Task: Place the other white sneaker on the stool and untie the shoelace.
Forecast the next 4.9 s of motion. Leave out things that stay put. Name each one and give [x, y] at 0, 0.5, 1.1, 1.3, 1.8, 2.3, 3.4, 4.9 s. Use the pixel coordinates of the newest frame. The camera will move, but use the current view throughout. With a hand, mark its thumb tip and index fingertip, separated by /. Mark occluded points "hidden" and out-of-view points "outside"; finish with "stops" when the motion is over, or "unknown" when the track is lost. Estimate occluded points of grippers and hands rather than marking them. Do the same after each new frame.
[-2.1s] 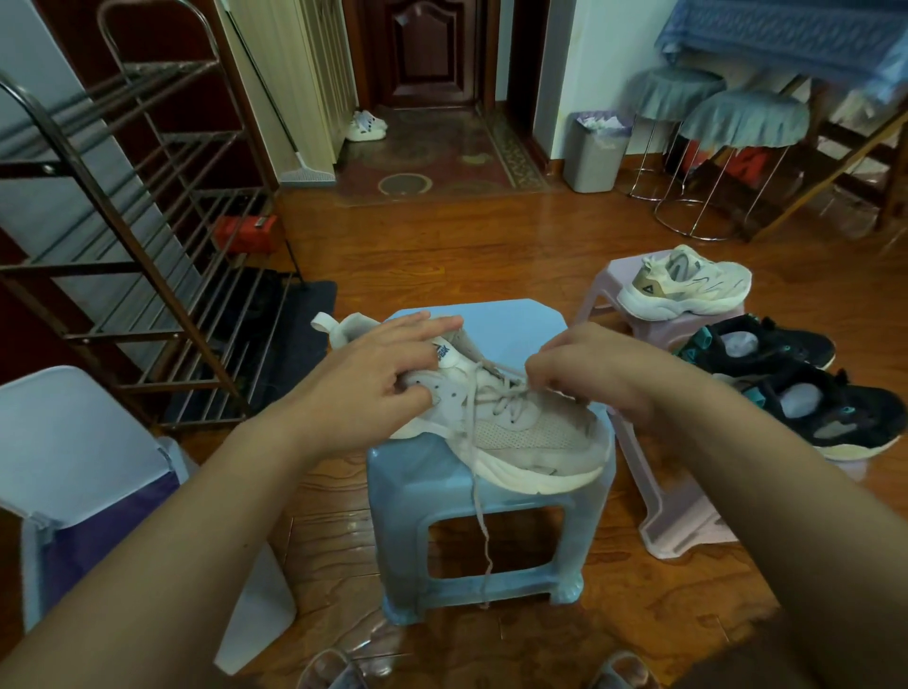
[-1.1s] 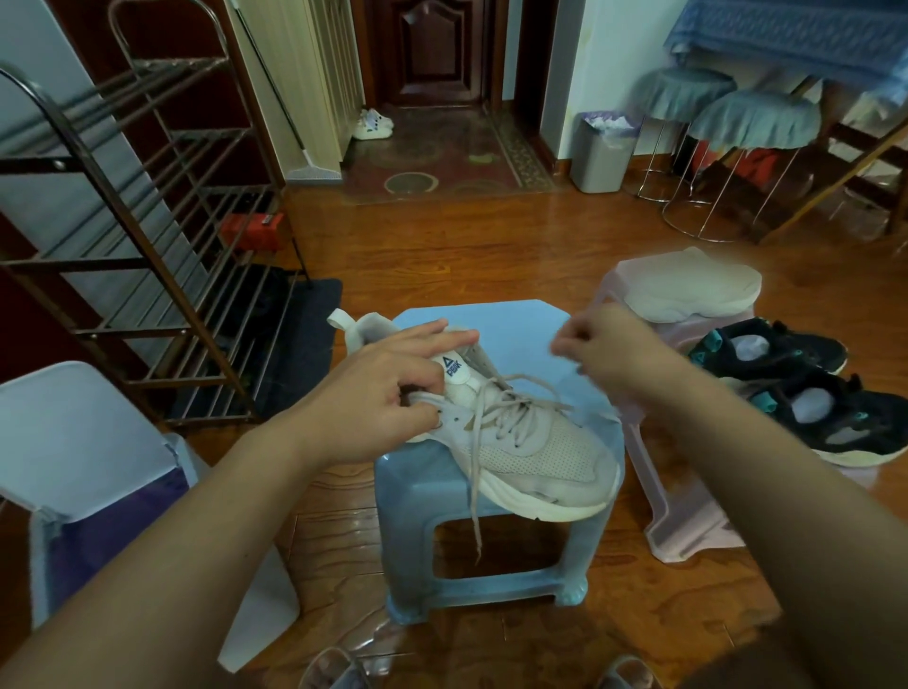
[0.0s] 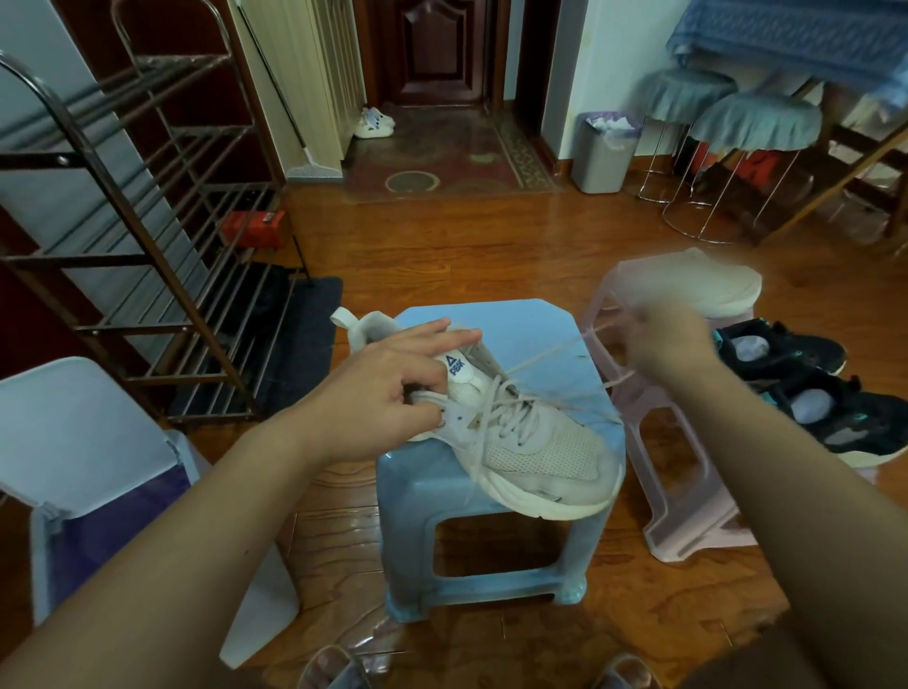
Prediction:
white sneaker: [487, 423] [488, 423] [470, 414] [472, 413] [467, 410] [485, 416] stops
flat off-white shoelace: [508, 405] [511, 406] [481, 421] [486, 417] [484, 420] [518, 403] [510, 422] [515, 428]
left hand: [431, 416]/[417, 427] [432, 411]/[417, 420] [459, 405]/[445, 428] [458, 402]/[441, 426] [458, 400]/[445, 425] stops
right hand: [627, 321]/[625, 334] [523, 357]/[522, 366] [473, 425]/[491, 417] [488, 417]/[498, 417] [466, 433]/[488, 413] [543, 348]/[553, 353] [586, 503]/[539, 502] [521, 396]/[524, 406]

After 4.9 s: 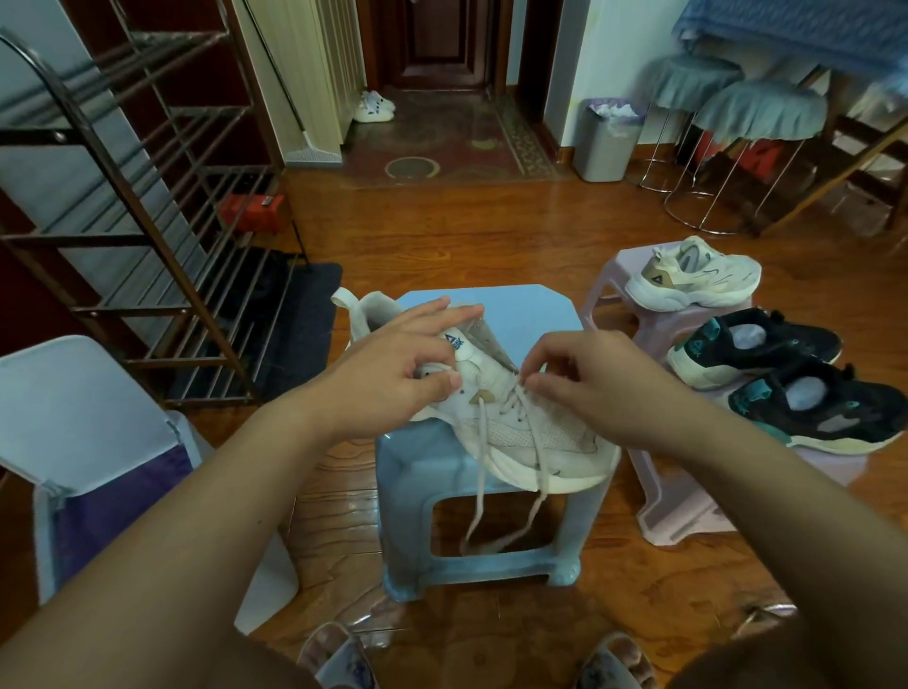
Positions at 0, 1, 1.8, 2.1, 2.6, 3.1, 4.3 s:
left hand: [461, 380]/[448, 402] [436, 398]/[450, 414] [438, 394]/[450, 409] [437, 392]/[449, 412] [438, 395]/[442, 414] stops
right hand: [520, 377]/[523, 387] [555, 355]/[555, 365] [506, 374]/[524, 389] [543, 398]/[560, 403] [565, 393]/[543, 390] [561, 370]/[564, 385] [564, 350]/[569, 361]

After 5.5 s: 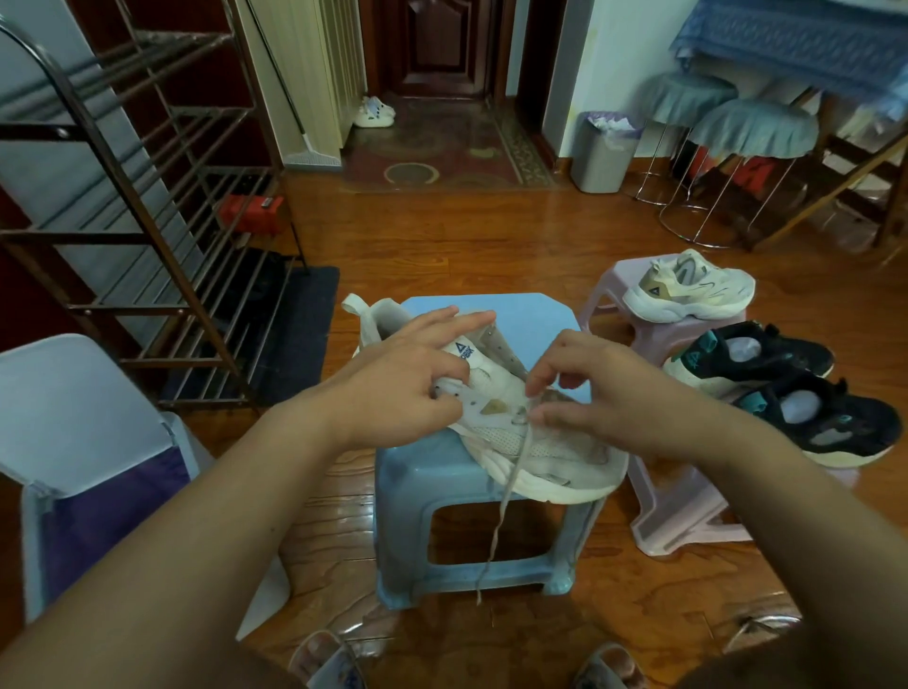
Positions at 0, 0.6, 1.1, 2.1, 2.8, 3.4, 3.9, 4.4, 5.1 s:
white sneaker: [487, 405] [493, 404] [493, 405] [491, 401] [494, 387] [496, 385] [491, 383] stops
flat off-white shoelace: [525, 433] [527, 430] [526, 426] [521, 426] [538, 406] [543, 401] [564, 389] [544, 394] [574, 382]
left hand: [459, 401]/[456, 419] [490, 397]/[467, 418] [487, 394]/[464, 422] [491, 389]/[464, 415] [492, 380]/[471, 400] stops
right hand: [527, 415]/[529, 403] [532, 431]/[529, 416] [625, 401]/[616, 400] [523, 435]/[525, 408] [534, 410]/[541, 393] [549, 403]/[556, 398] [646, 363]/[645, 347] [555, 390]/[541, 378] [623, 453]/[633, 453]

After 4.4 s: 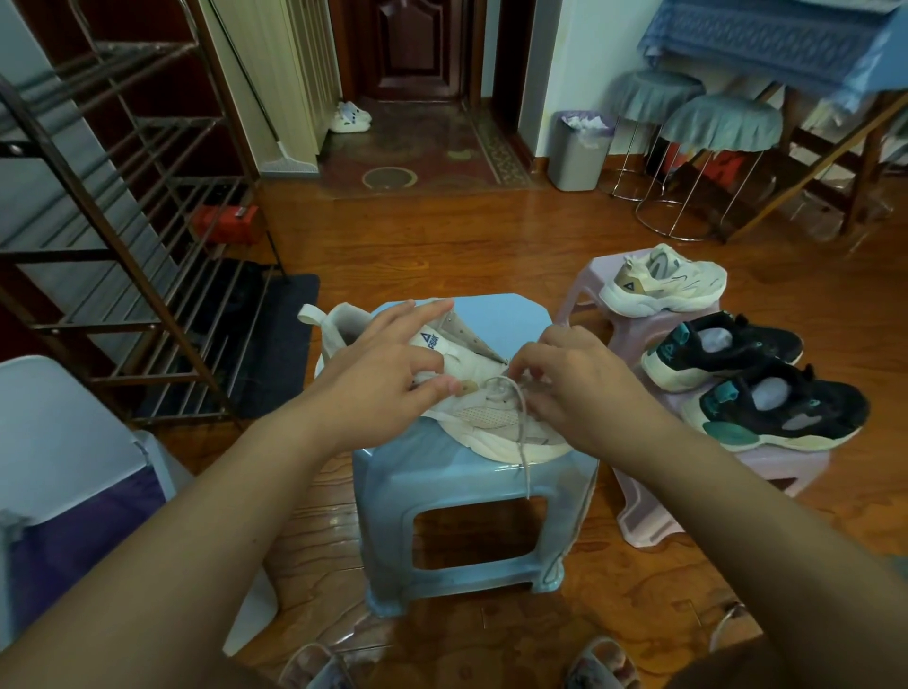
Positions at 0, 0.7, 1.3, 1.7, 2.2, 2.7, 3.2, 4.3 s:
flat off-white shoelace: [516, 393] [544, 381] [517, 483] [602, 496] [504, 361] [509, 367] [594, 366] [590, 366]
left hand: [460, 381]/[444, 404] [462, 379]/[444, 402] [463, 387]/[443, 405] [460, 399]/[441, 407] [461, 400]/[443, 409] [462, 394]/[446, 407] stops
right hand: [527, 389]/[513, 378] [593, 449]/[603, 449] [521, 478]/[528, 490] [506, 382]/[527, 394] [505, 379]/[503, 333] [515, 372]/[533, 392] [680, 314]/[669, 319] [680, 313]/[681, 317]

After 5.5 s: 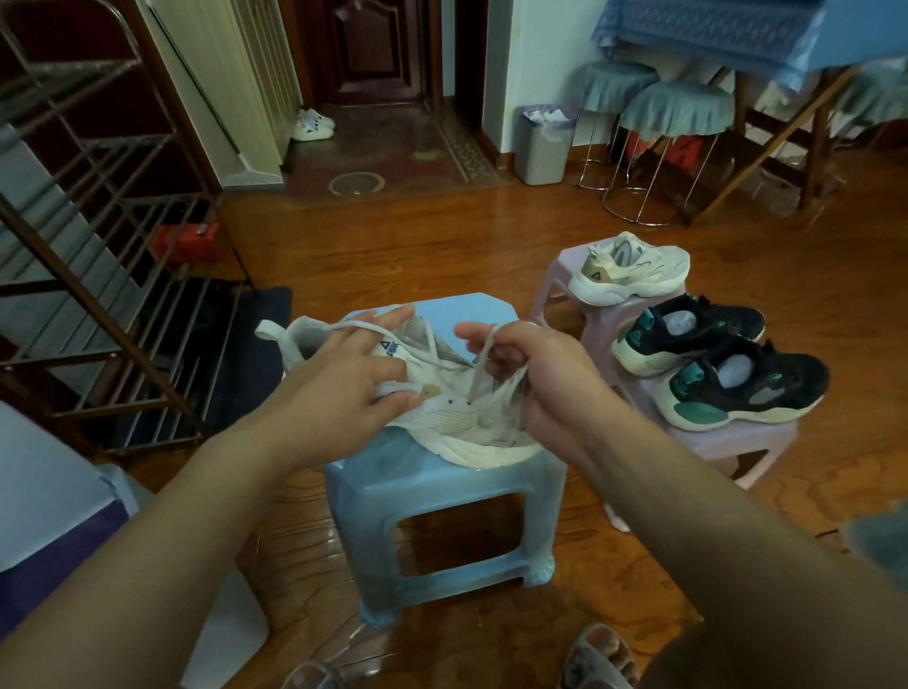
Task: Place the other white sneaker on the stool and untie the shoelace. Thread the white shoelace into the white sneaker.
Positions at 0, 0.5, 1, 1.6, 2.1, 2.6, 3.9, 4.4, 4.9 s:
white sneaker: [426, 391] [429, 390] [429, 391] [441, 364] [449, 348] [449, 348] [425, 373] [443, 342] [573, 477]
flat off-white shoelace: [490, 369] [502, 369] [506, 386] [560, 308] outside outside hidden hidden hidden
left hand: [423, 396]/[412, 405] [425, 398]/[414, 405] [425, 399]/[412, 406] [443, 362]/[428, 361] outside/[4, 464] outside [387, 337]/[370, 293] [451, 350]/[432, 288] outside
right hand: [488, 337]/[458, 350] [491, 364]/[508, 319] [500, 400]/[515, 387] [558, 300]/[553, 322] [22, 433]/outside [102, 462]/[78, 464] [452, 461]/[453, 392] [478, 449]/[475, 401] outside

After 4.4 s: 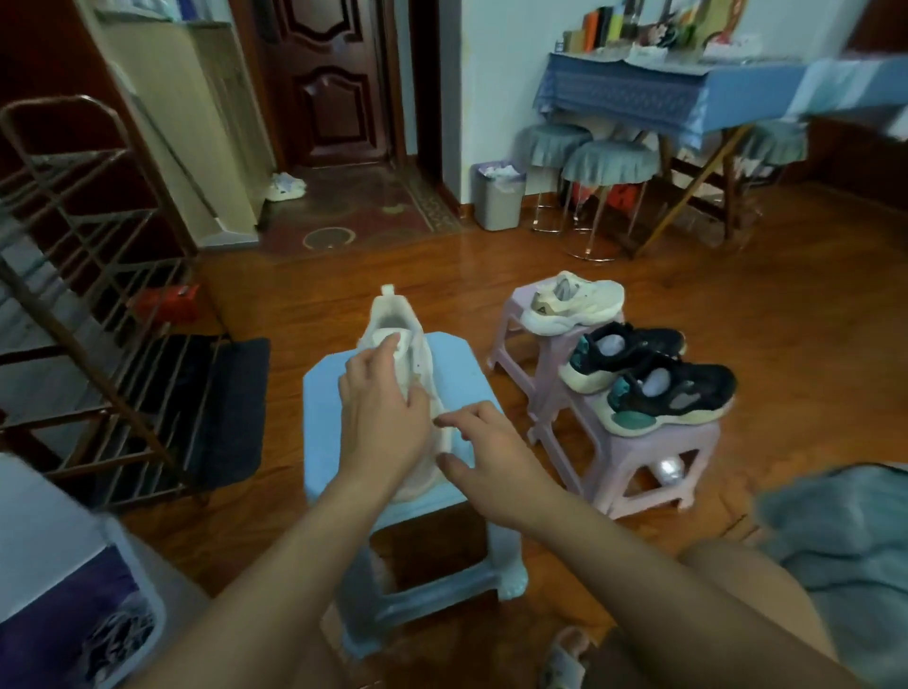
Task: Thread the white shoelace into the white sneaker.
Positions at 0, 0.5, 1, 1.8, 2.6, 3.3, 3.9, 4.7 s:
white sneaker: [404, 372] [447, 414] stops
left hand: [410, 378]/[393, 331] [852, 547]/[880, 548] outside outside outside outside outside [827, 326]/[851, 328]
right hand: [437, 456]/[433, 418] outside/[884, 608] outside outside outside outside outside outside

